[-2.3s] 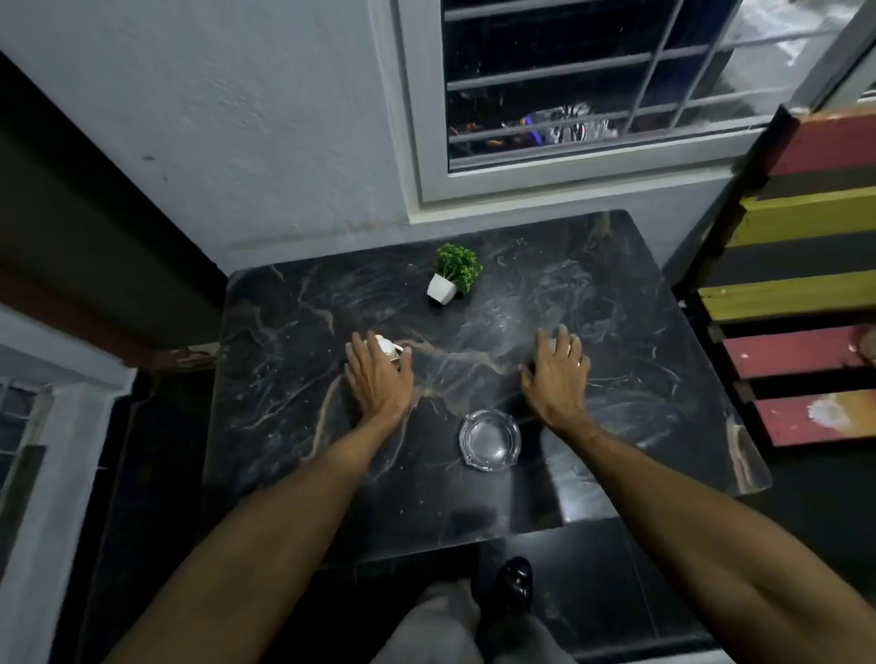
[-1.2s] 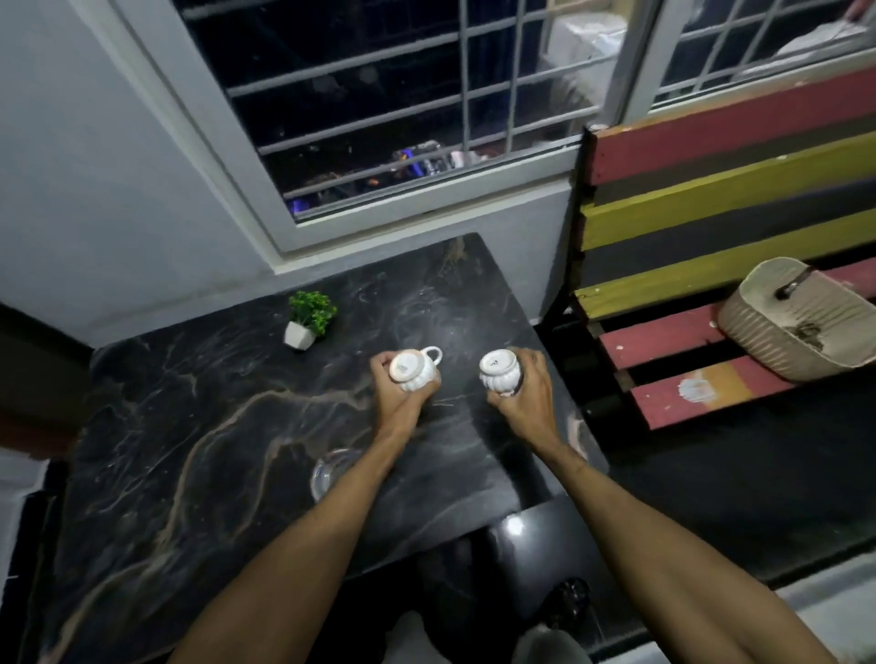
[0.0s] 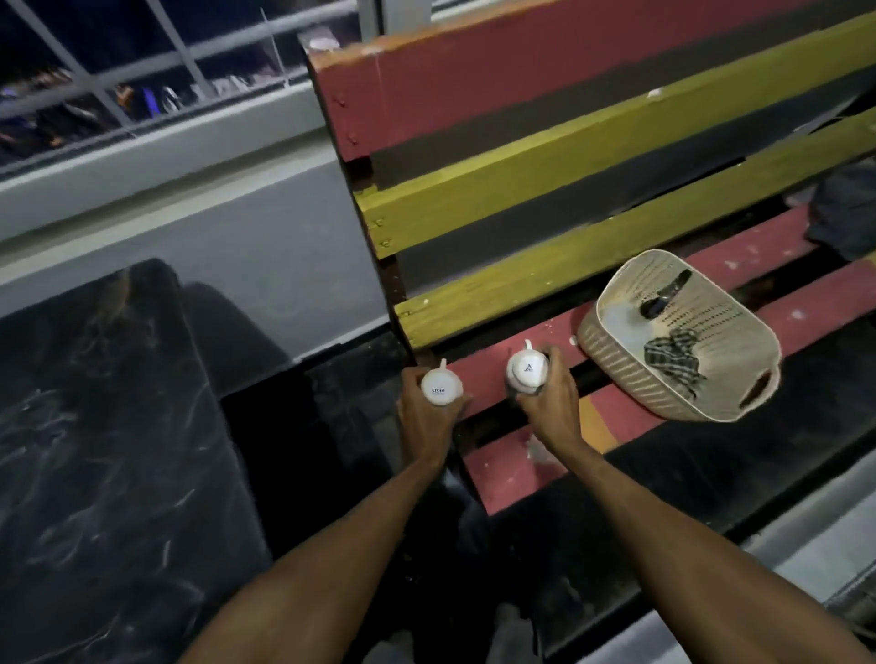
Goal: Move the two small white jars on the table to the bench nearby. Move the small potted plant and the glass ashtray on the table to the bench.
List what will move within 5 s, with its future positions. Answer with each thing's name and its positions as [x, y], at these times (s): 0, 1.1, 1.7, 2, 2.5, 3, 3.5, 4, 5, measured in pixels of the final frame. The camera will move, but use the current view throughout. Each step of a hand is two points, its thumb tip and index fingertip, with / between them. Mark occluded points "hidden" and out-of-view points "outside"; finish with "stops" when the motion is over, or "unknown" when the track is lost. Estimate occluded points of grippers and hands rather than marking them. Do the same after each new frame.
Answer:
small white jar with handle: [441, 386] [461, 377] stops
small green plant in white pot: outside outside outside outside outside outside outside outside [492, 481]
clear glass ashtray: outside outside outside outside outside outside outside outside [589, 497]
left hand: [475, 398]/[433, 379] [496, 420]/[435, 384] [202, 627]/[145, 577] outside outside outside outside outside [507, 506]/[492, 486]
right hand: [514, 388]/[534, 356] [531, 405]/[560, 358] [310, 583]/[310, 531] outside outside outside outside outside [624, 506]/[615, 494]

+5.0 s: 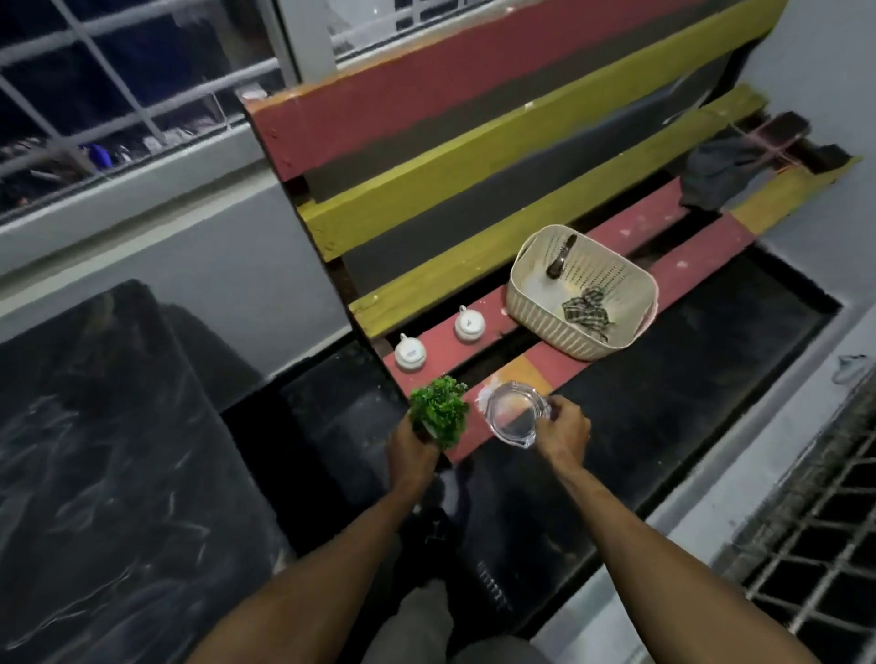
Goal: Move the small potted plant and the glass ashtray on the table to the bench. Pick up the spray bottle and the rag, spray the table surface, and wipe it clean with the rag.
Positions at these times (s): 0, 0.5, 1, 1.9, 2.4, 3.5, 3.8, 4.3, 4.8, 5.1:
small green plant in white pot: [437, 412] [459, 409] [461, 411] hidden hidden [472, 405] stops
clear glass ashtray: [516, 413] [516, 388] stops
white spray bottle with black nozzle: [553, 277] [553, 277] [553, 277] [553, 277] [556, 279] [112, 648] outside outside outside outside
black and white checkered rag: [589, 314] [589, 314] [589, 314] [589, 298] [586, 298] [275, 433] [58, 528] [72, 408] [30, 379] outside
left hand: [448, 426]/[437, 416] [462, 430]/[453, 414] [467, 436]/[453, 407] [557, 290]/[537, 259] [567, 279]/[555, 269] [93, 565]/[38, 559] outside outside outside outside
right hand: [541, 413]/[535, 407] [533, 392]/[532, 384] [522, 390]/[535, 384] [584, 321]/[596, 288] [588, 300]/[584, 304] [280, 447]/[270, 410] [63, 543]/[54, 504] [71, 421]/[74, 392] [40, 392]/[41, 367] outside

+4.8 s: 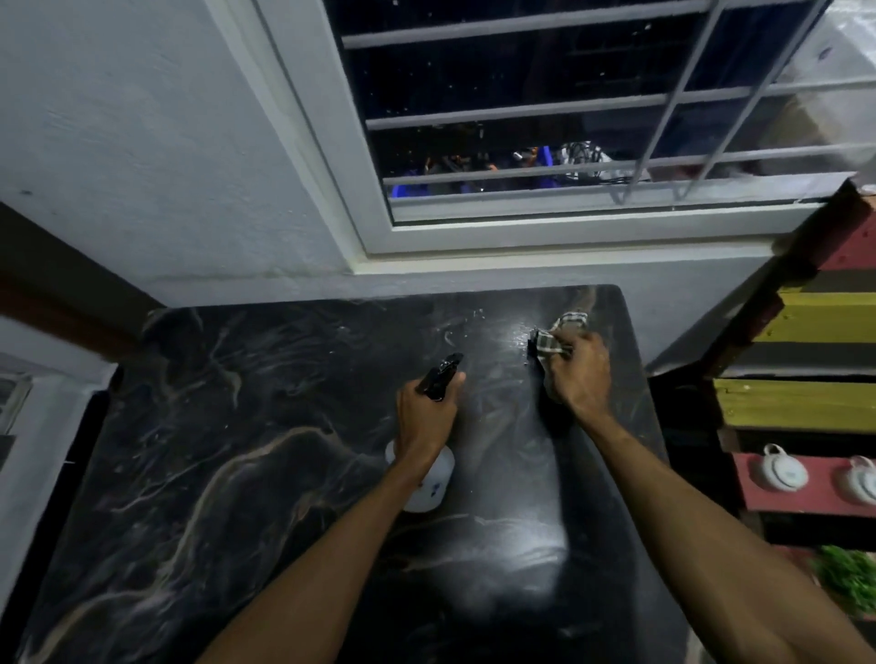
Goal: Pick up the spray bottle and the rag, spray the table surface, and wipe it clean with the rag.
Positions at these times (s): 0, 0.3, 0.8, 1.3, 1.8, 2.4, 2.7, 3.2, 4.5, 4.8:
white spray bottle with black nozzle: [424, 452] [336, 440] [252, 438] [356, 420] [473, 426] [407, 416] [330, 425] [157, 470] [48, 480] [44, 492]
black and white checkered rag: [556, 341] [452, 329] [293, 337] [488, 320] [600, 342] [462, 321] [399, 332] [355, 338] [151, 340] [190, 342]
left hand: [458, 375]/[449, 404] [374, 365]/[358, 386] [267, 358]/[272, 362] [386, 353]/[384, 372] [536, 365]/[512, 384] [446, 343]/[437, 362] [359, 343]/[348, 372] [174, 385]/[173, 406] [46, 419]/[40, 425] [54, 427]/[43, 437]
right hand: [555, 353]/[556, 332] [457, 355]/[451, 326] [310, 374]/[292, 350] [492, 361]/[495, 325] [605, 365]/[607, 344] [475, 341]/[456, 311] [422, 356]/[395, 322] [358, 369]/[357, 341] [175, 364]/[148, 334] [214, 367]/[188, 335]

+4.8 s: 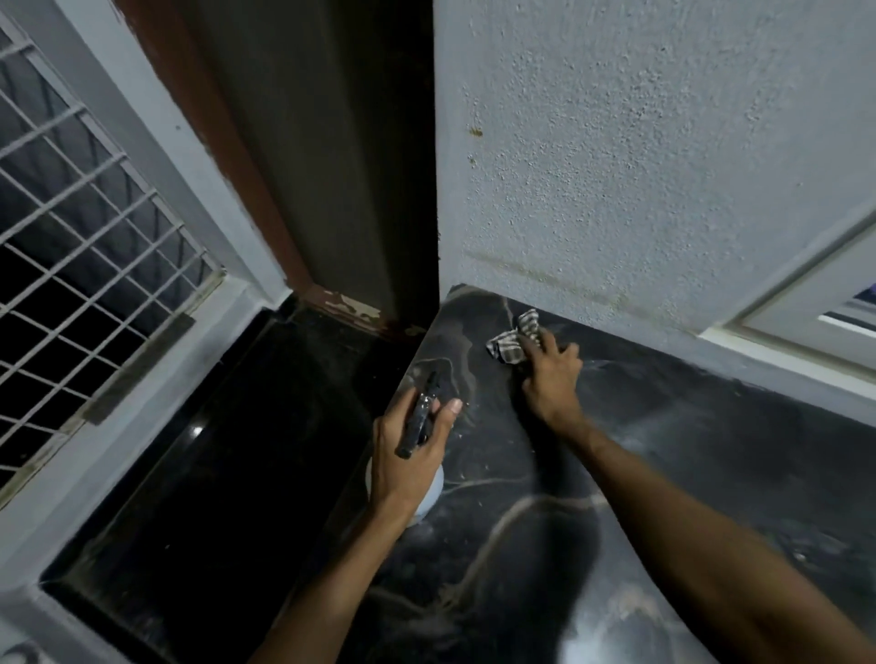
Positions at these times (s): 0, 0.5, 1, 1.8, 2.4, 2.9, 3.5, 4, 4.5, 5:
white spray bottle with black nozzle: [409, 465] [492, 652] outside outside outside outside outside outside outside outside
black and white checkered rag: [515, 340] [628, 437] [530, 501] [417, 391] [393, 554] [501, 521] [286, 606] outside [725, 611] [593, 640]
left hand: [454, 402]/[444, 409] [528, 525]/[523, 557] [505, 594]/[494, 629] [357, 582]/[334, 650] outside outside outside outside outside outside
right hand: [535, 380]/[519, 333] [652, 470]/[634, 434] [569, 541]/[533, 494] [439, 427]/[421, 385] [446, 580]/[391, 544] [523, 566]/[502, 518] [331, 646]/[284, 589] outside/[429, 657] outside/[735, 612] outside/[591, 632]

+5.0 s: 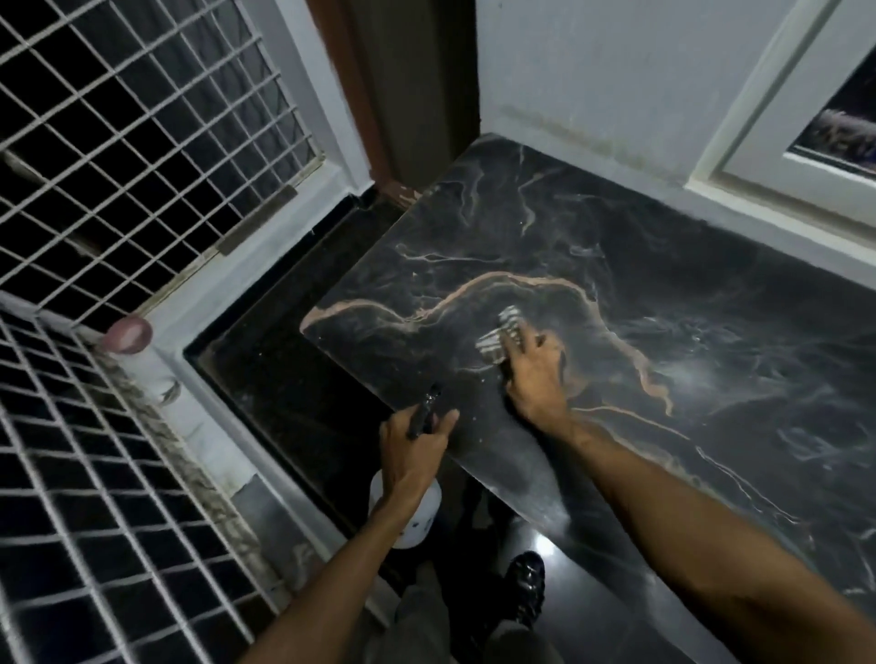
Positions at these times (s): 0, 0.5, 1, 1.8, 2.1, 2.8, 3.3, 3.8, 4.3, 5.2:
white spray bottle with black nozzle: [408, 487] [345, 487] [386, 453] [386, 323] [357, 273] [368, 204] [378, 189] [426, 198] [511, 262] [437, 261]
black and white checkered rag: [501, 335] [399, 338] [564, 391] [562, 246] [474, 222] [485, 177] [458, 140] [584, 186] [695, 274] [536, 211]
left hand: [455, 409]/[439, 434] [380, 407]/[368, 432] [451, 388]/[431, 409] [439, 269]/[421, 288] [406, 224]/[386, 246] [419, 172]/[400, 179] [429, 156]/[413, 165] [480, 165]/[459, 178] [578, 230]/[555, 236] [485, 213]/[472, 227]
right hand: [514, 376]/[502, 333] [424, 368]/[401, 328] [571, 432]/[570, 393] [551, 280]/[565, 253] [476, 255]/[481, 220] [488, 207]/[496, 172] [466, 166]/[467, 134] [581, 214]/[597, 182] [692, 309]/[702, 279] [538, 247]/[537, 210]

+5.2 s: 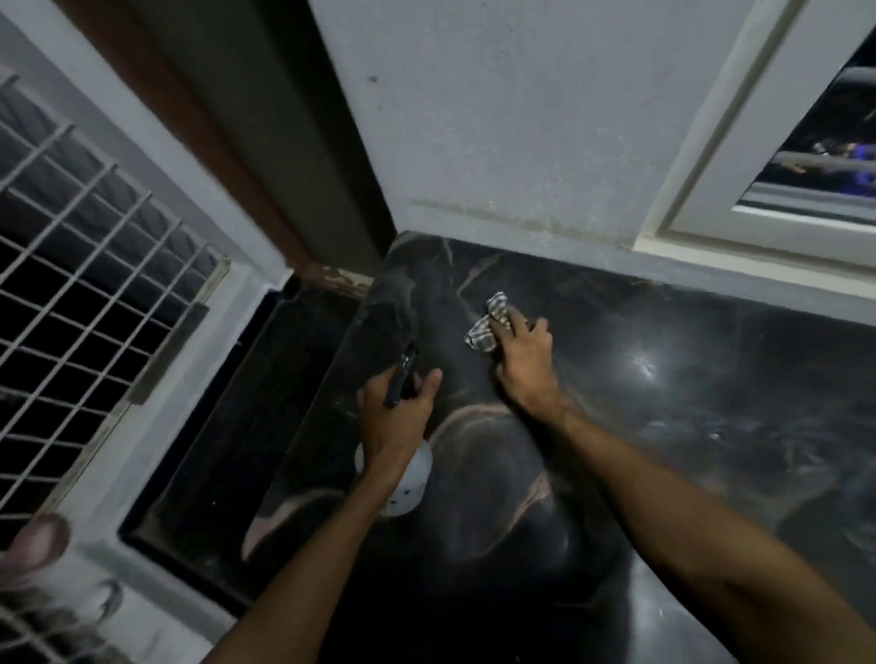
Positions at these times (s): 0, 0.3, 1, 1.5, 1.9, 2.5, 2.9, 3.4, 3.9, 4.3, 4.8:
white spray bottle with black nozzle: [396, 455] [340, 520] outside outside outside outside outside outside outside outside outside
black and white checkered rag: [489, 324] [520, 370] [481, 509] outside outside [648, 551] [431, 600] [668, 645] outside outside outside
left hand: [436, 370]/[426, 395] [388, 432]/[372, 467] [369, 568]/[345, 610] outside outside outside outside outside outside outside outside
right hand: [504, 367]/[490, 322] [528, 419]/[526, 370] [485, 577]/[481, 507] outside outside [650, 601]/[653, 543] [475, 655]/[438, 593] outside/[666, 644] outside outside outside

